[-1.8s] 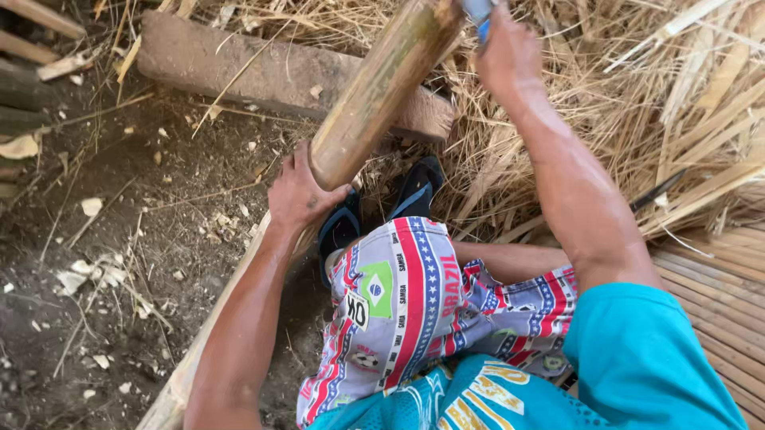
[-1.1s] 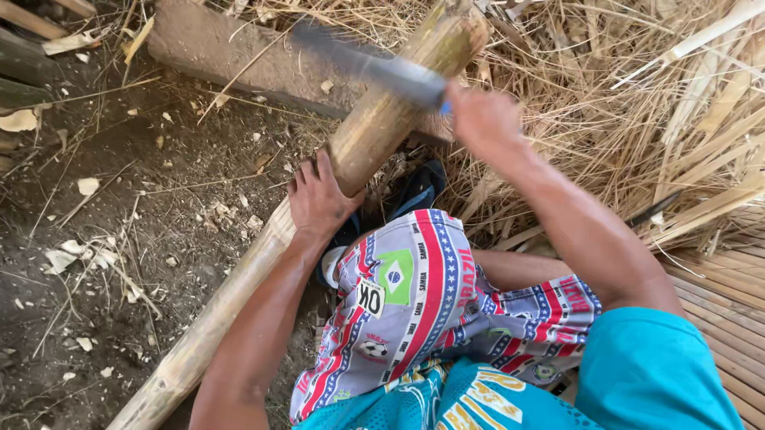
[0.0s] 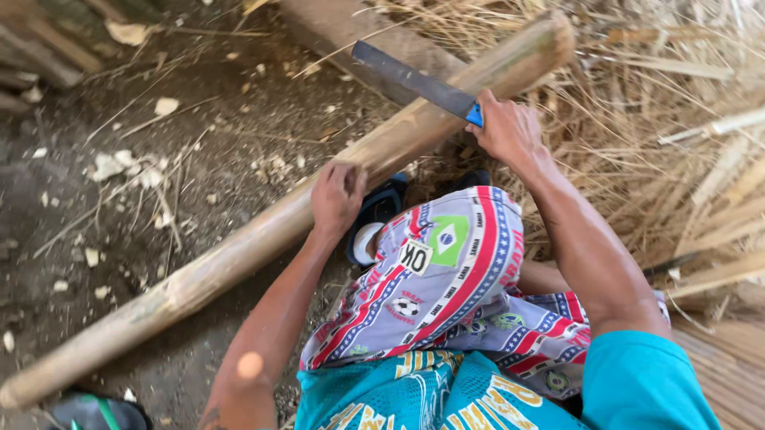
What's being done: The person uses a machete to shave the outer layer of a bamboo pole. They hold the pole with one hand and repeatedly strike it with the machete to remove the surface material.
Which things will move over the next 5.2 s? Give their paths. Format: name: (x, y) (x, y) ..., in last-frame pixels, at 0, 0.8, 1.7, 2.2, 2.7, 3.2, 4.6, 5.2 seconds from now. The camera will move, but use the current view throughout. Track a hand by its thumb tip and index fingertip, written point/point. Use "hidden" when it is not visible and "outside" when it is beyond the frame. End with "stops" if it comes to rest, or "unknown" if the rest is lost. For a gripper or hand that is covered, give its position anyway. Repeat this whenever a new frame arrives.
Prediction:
thick bamboo pole: (293, 215) (323, 221) (45, 131) (69, 91) (406, 114) (388, 135) (354, 190) (320, 202)
machete with blue handle: (428, 87) (280, 171) outside outside (446, 95) (493, 125) (532, 65) (496, 76)
left hand: (364, 178)/(356, 170) (280, 252)/(294, 241) (158, 146)/(74, 164) (50, 27)/outside (415, 164)/(377, 71) (361, 194)/(349, 126) (406, 178)/(400, 131) (418, 182)/(390, 130)
right hand: (468, 129)/(483, 108) (347, 178)/(336, 142) (290, 116)/(311, 39) (324, 54)/(354, 49) (448, 121)/(456, 124) (516, 167)/(524, 158) (533, 124)/(554, 110) (511, 129)/(530, 120)

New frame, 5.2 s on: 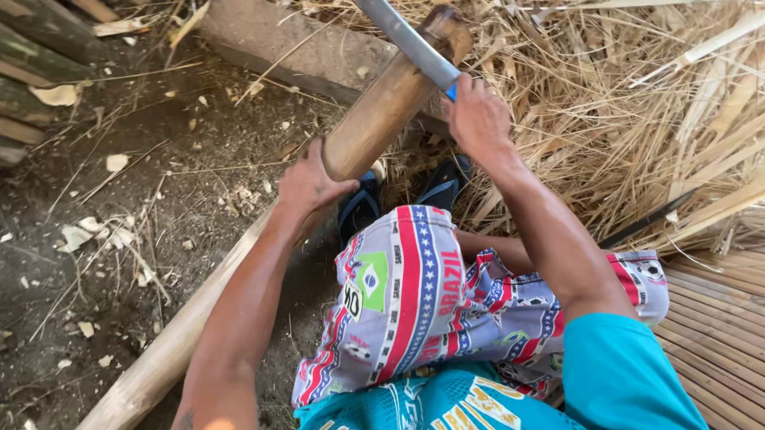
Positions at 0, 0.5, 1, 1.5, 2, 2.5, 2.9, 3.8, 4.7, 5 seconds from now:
thick bamboo pole: (261, 236) (266, 228) (265, 228) (298, 222) (304, 219) (305, 219) (307, 216) (310, 219) (315, 224) (317, 222)
machete with blue handle: (415, 48) (421, 52) (371, 104) (350, 110) (426, 34) (366, 90) (394, 50) (418, 41) (449, 36) (475, 38)
left hand: (359, 189)/(318, 138) (358, 188)/(318, 140) (359, 183)/(318, 137) (355, 178)/(316, 134) (358, 174)/(320, 130) (358, 173)/(320, 128) (357, 173)/(321, 134) (365, 172)/(325, 131) (368, 176)/(332, 130) (368, 182)/(332, 133)
right hand: (447, 103)/(466, 88) (451, 102)/(460, 86) (450, 123)/(455, 116) (433, 122)/(430, 110) (467, 84)/(475, 66) (447, 108)/(446, 103) (454, 104)/(453, 99) (474, 97)/(475, 87) (492, 79)/(489, 74) (509, 53)/(498, 91)

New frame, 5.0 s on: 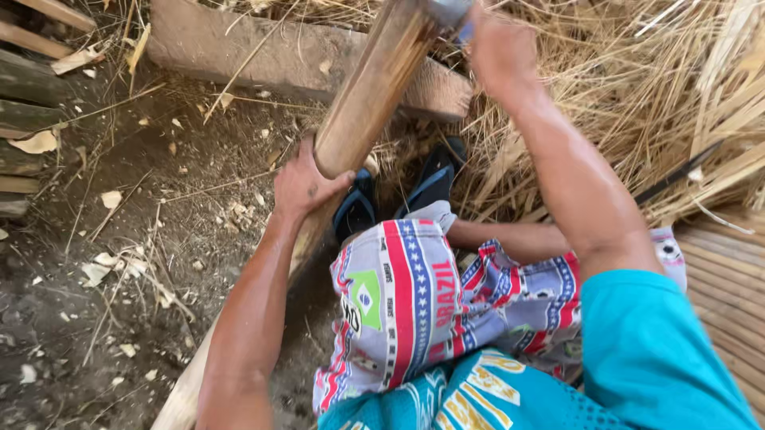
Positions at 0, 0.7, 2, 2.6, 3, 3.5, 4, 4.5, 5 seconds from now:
thick bamboo pole: (308, 233) (309, 233) (310, 234) (272, 241) (279, 240) (281, 242) (307, 233) stops
machete with blue handle: (445, 10) (397, 16) (356, 81) (428, 15) outside (426, 13) (446, 5) (379, 38) (351, 88)
right hand: (484, 21)/(479, 63) (465, 53)/(461, 47) (446, 81)/(444, 82) (467, 57)/(462, 56) (518, 15)/outside (483, 48)/(475, 37) (490, 54)/(493, 40) (440, 94)/(439, 85) (453, 69)/(449, 61)

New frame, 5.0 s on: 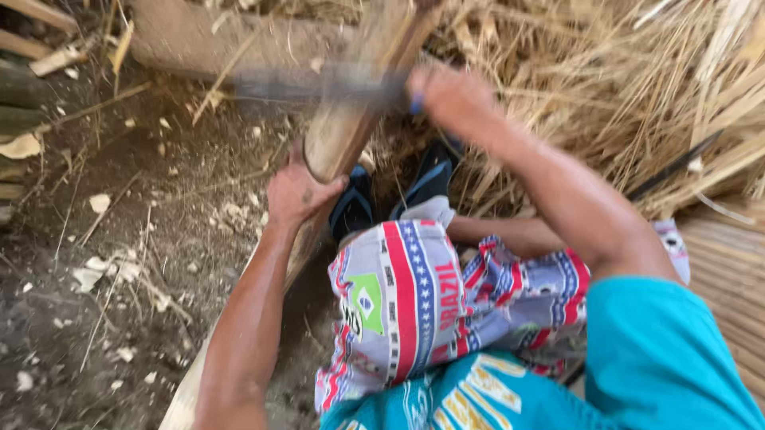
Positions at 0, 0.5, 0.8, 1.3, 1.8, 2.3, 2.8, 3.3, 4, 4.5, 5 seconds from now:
thick bamboo pole: (305, 239) (304, 238) (302, 237) (299, 243) (302, 243) (268, 241) (266, 242) (268, 240) (302, 233) (302, 234) (302, 227)
machete with blue handle: (341, 87) outside (347, 46) (332, 84) (395, 15) (377, 21) (336, 97) (364, 33) (417, 4) (403, 25) (321, 61)
right hand: (444, 67)/(439, 59) (490, 1)/outside (436, 75)/(436, 72) (428, 78)/(419, 74) (444, 50)/(442, 47) (449, 67)/(440, 53) (436, 80)/(431, 77) (451, 67)/(449, 63) (477, 57)/(472, 51) (442, 83)/(449, 75) (400, 89)/(411, 95)

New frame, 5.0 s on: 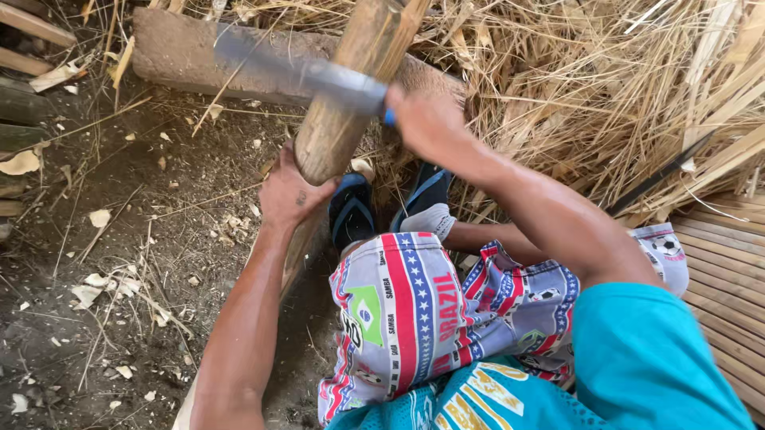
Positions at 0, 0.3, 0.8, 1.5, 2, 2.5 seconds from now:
thick bamboo pole: (302, 239) (297, 242) (299, 245) (302, 243) (261, 250) (264, 250)
machete with blue handle: (320, 75) (456, 6) (403, 14) (443, 4) (333, 49) (319, 97)
right hand: (399, 101)/(410, 107) (470, 31)/(469, 21) (445, 44)/(436, 38) (466, 40)/(465, 16) (429, 94)/(419, 79) (408, 109)/(408, 106)

